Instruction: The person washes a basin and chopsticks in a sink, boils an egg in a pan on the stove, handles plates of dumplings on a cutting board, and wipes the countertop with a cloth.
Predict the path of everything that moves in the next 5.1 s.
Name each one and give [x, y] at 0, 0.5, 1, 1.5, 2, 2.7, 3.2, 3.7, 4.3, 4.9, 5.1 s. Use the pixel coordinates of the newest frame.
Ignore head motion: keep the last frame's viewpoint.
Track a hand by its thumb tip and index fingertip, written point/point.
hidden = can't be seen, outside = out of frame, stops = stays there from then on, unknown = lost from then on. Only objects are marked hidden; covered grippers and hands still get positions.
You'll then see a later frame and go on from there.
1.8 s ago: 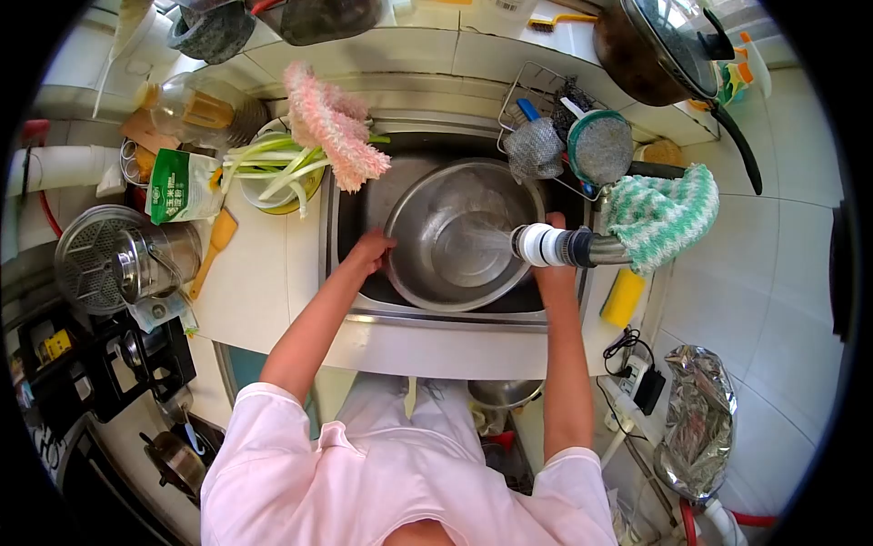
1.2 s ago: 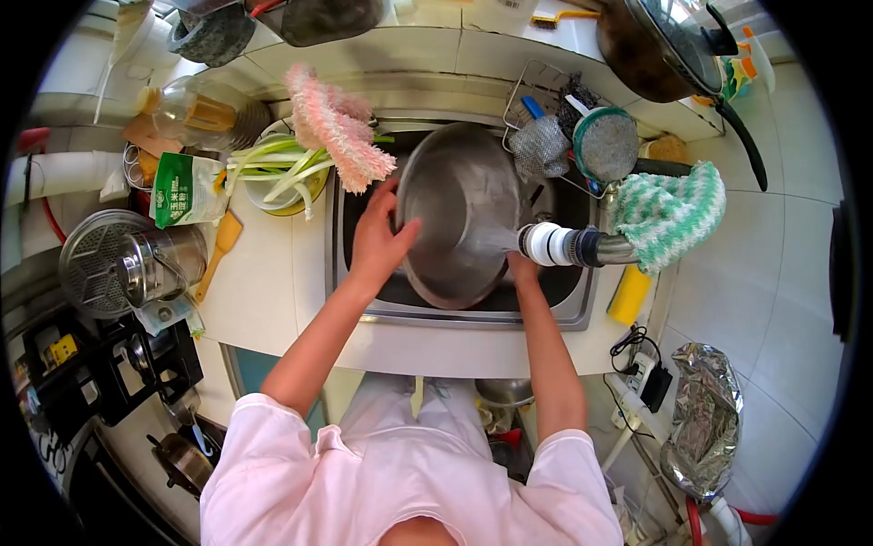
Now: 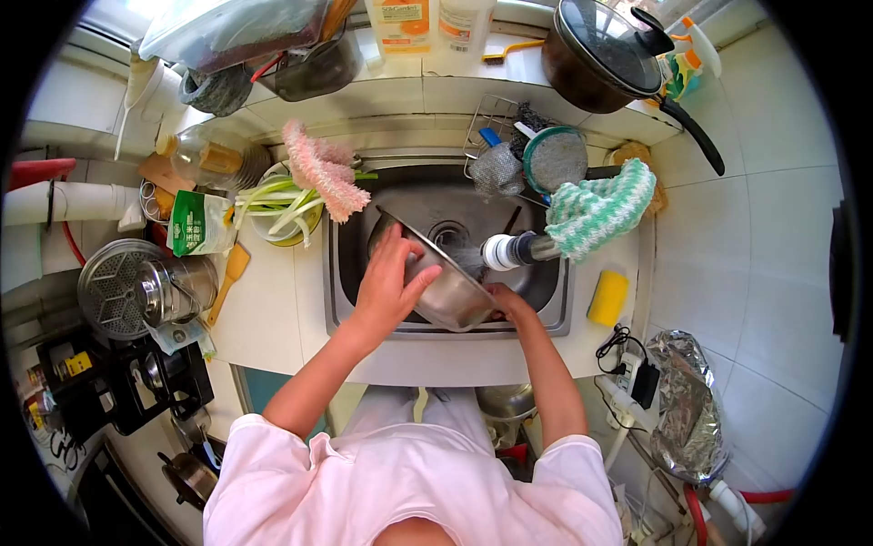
stainless steel basin: [436, 277] [382, 322] [374, 334] [279, 355] [260, 311] stops
pair of red-brown chopsticks: [510, 224] [510, 224] [510, 224] [510, 224] [467, 237] [407, 241] [426, 228] [438, 254] [448, 253] [452, 250] [435, 256]
small metal spoon: hidden hidden hidden hidden [499, 223] [499, 223] [499, 223] [499, 223] [499, 223] [489, 235] [488, 241]
left hand: [438, 272]/[415, 255] [327, 353]/[321, 345] [295, 353]/[289, 361] [236, 411]/[234, 405] [232, 371]/[235, 368] [453, 240]/[453, 230] [459, 229]/[472, 233] [468, 230]/[472, 237] [482, 265]/[486, 261] [481, 268]/[483, 262] [469, 263]/[470, 258]
right hand: [475, 300]/[476, 301] [449, 304]/[454, 286] [454, 309]/[455, 298] [493, 234]/[494, 237] [485, 229]/[484, 234] [464, 254]/[461, 265] [479, 277]/[484, 281] [476, 303]/[484, 305] [500, 279]/[500, 261] [503, 259]/[504, 256] [501, 249]/[502, 246]

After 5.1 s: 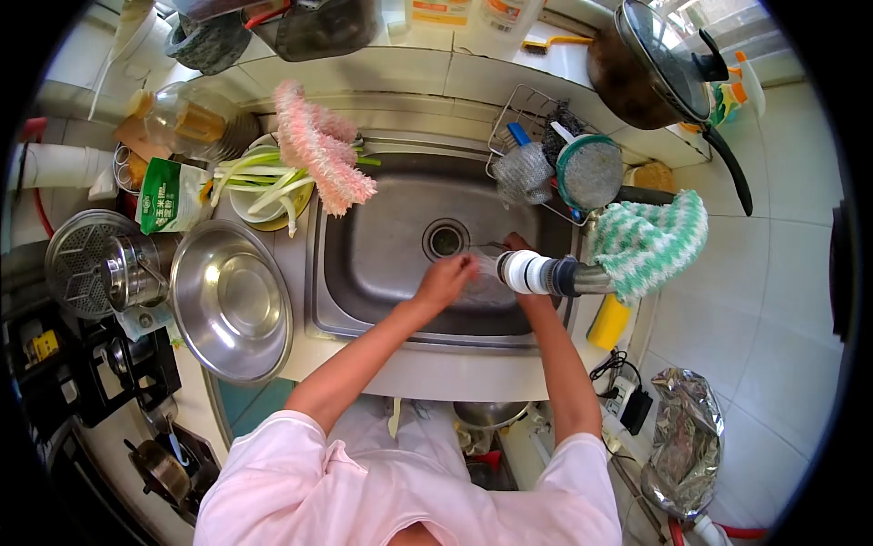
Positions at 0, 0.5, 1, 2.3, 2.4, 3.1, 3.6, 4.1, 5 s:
pair of red-brown chopsticks: [454, 268] [386, 259] [409, 282] [477, 249] [475, 250] [473, 257] [520, 311] [538, 286] [455, 288]
small metal spoon: [490, 246] [474, 255] [468, 269] [469, 227] [465, 230] [447, 224] [448, 221] [467, 286] hidden
left hand: [474, 271]/[475, 266] [447, 256]/[446, 250] [462, 282]/[457, 278] [481, 229]/[492, 234] [477, 230]/[489, 235] [452, 215]/[469, 218] [456, 210]/[462, 213] [470, 293]/[479, 288] [492, 267]/[488, 275]
right hand: [503, 256]/[504, 252] [508, 256]/[507, 248] [482, 261]/[479, 260] [494, 255]/[492, 246] [484, 261]/[485, 251] [511, 284]/[520, 277] [539, 353]/[545, 352] [536, 329]/[529, 328] [589, 282]/[588, 273]

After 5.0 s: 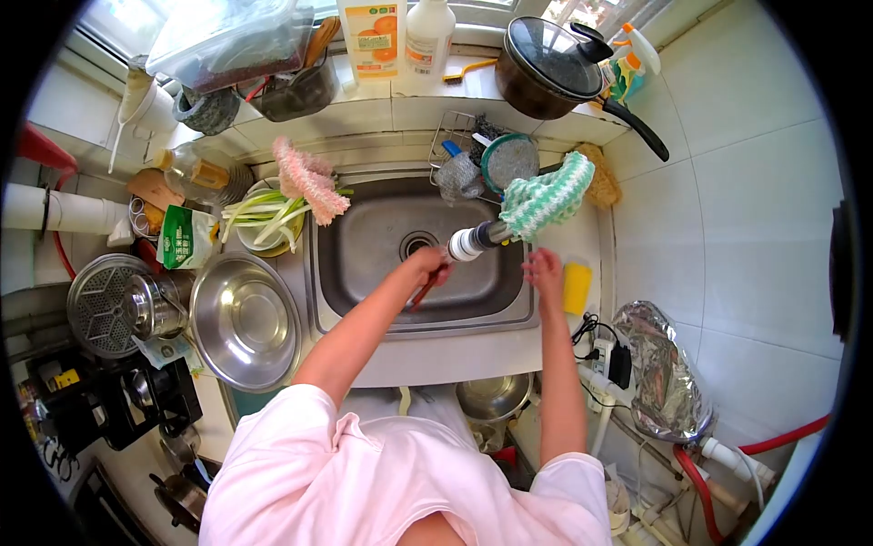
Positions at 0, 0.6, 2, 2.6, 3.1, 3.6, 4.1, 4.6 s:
pair of red-brown chopsticks: [430, 283] [413, 263] [244, 344] [244, 344] [244, 344] hidden hidden hidden
left hand: [456, 259]/[454, 266] [392, 283]/[402, 270] [268, 358]/[253, 330] [389, 436]/[380, 418] [387, 505]/[382, 488] outside outside outside
right hand: [538, 254]/[538, 248] [552, 219]/[555, 208] [381, 351]/[366, 317] [419, 387]/[409, 360] [404, 406]/[404, 398] outside outside outside

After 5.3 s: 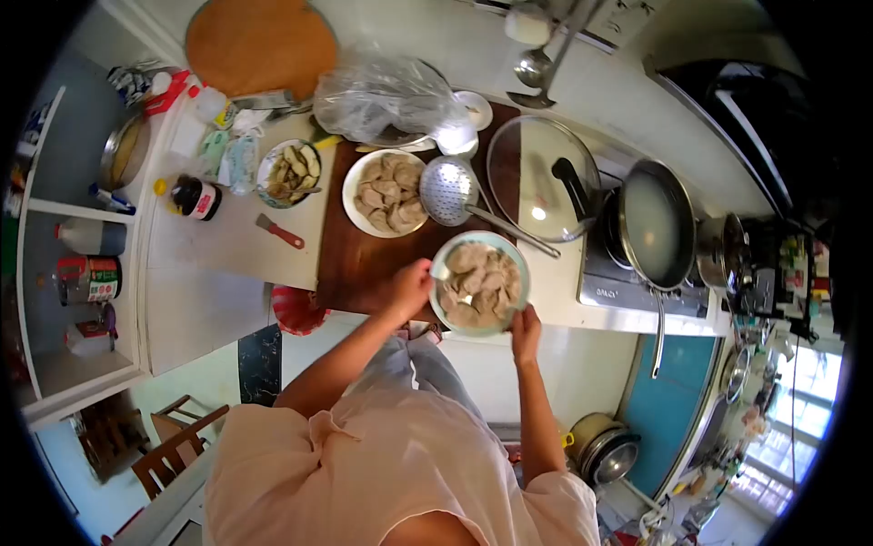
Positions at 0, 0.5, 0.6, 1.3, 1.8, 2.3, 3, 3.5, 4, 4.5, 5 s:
white plate of dumplings: [387, 192] [387, 192] [387, 192] [379, 200] [364, 267] [368, 245] [367, 229] [368, 226] [369, 217] stops
brown egg: hidden hidden hidden hidden hidden hidden hidden hidden [353, 175] [425, 207] [506, 247]
left hand: [431, 276]/[432, 271] [416, 278]/[417, 270] [422, 277]/[424, 269] [353, 228]/[349, 214] [318, 279]/[324, 262] [327, 250]/[335, 233] [361, 208]/[368, 196] [363, 202]/[370, 187] [372, 200]/[385, 175] [362, 197]/[371, 183] [347, 220]/[350, 206]
right hand: [518, 311]/[511, 308] [505, 306]/[500, 299] [507, 302]/[502, 296] [505, 305]/[507, 296] [409, 282]/[409, 286] [406, 267]/[407, 274] [401, 255]/[401, 255] [393, 256]/[390, 255] [406, 237]/[412, 228] [386, 191]/[385, 181] [534, 282]/[537, 276]

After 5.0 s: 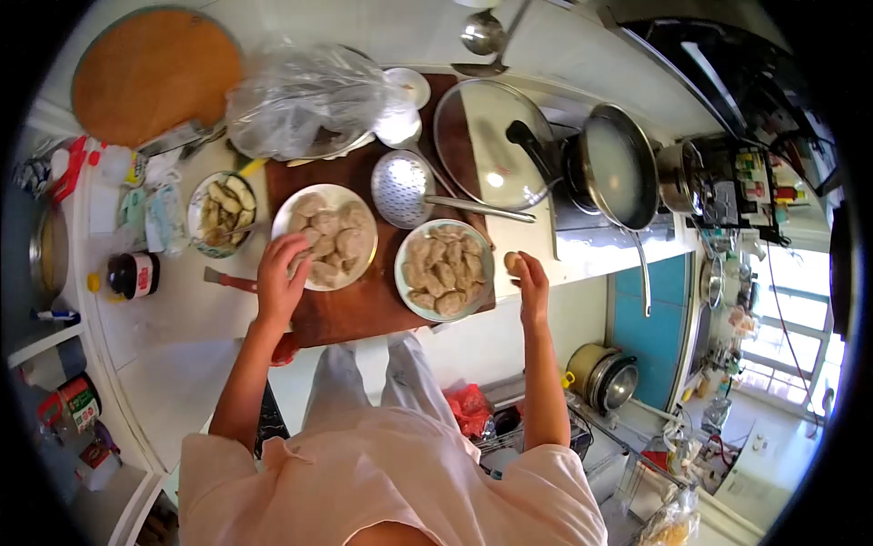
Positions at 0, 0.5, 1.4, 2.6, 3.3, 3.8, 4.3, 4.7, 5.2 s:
brown egg: [513, 262] [560, 251] [565, 240] [565, 240] [550, 245] [541, 246] [531, 247] stops
left hand: [307, 259]/[306, 242] [397, 320]/[399, 306] [413, 323]/[414, 311] [424, 328]/[426, 318] [447, 330]/[449, 320] [453, 327]/[456, 317] [458, 321]/[459, 312] [465, 321]/[466, 313] [477, 324]/[480, 316]
right hand: [519, 261]/[518, 253] [535, 263]/[535, 246] [569, 258]/[568, 272] [560, 247]/[568, 251] [532, 252]/[533, 236] [542, 241]/[551, 244] [561, 243]/[571, 257] [559, 254]/[565, 249] [530, 255]/[530, 247]

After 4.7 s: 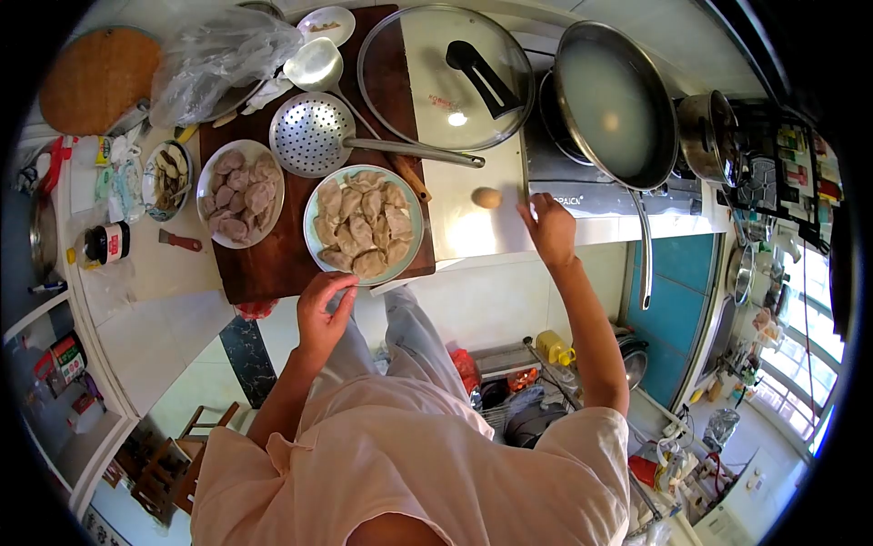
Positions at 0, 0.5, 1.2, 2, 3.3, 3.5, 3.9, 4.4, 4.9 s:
brown egg: [487, 198] [479, 192] [637, 148] [637, 148] [637, 148] hidden hidden hidden hidden
glass lid with black handle: [446, 79] [446, 79] [446, 79] [446, 69] [654, 116] [641, 107] [628, 102] [628, 101] [639, 94]
long-handled steel ladle: hidden hidden outside outside outside outside [553, 119] [551, 106] outside
left hand: [354, 291]/[354, 280] [366, 296]/[368, 287] [359, 290]/[360, 278] [301, 262]/[299, 250] [444, 120]/[478, 101] [472, 125]/[499, 117] [512, 132]/[519, 129] [504, 103]/[508, 101] outside
right hand: [521, 210]/[532, 205] [481, 209]/[481, 200] [695, 163]/[709, 146] [474, 68]/[487, 47] [694, 142]/[704, 116] [682, 132]/[692, 107] [671, 127]/[680, 101] [675, 127]/[689, 105] [684, 191]/[695, 171]

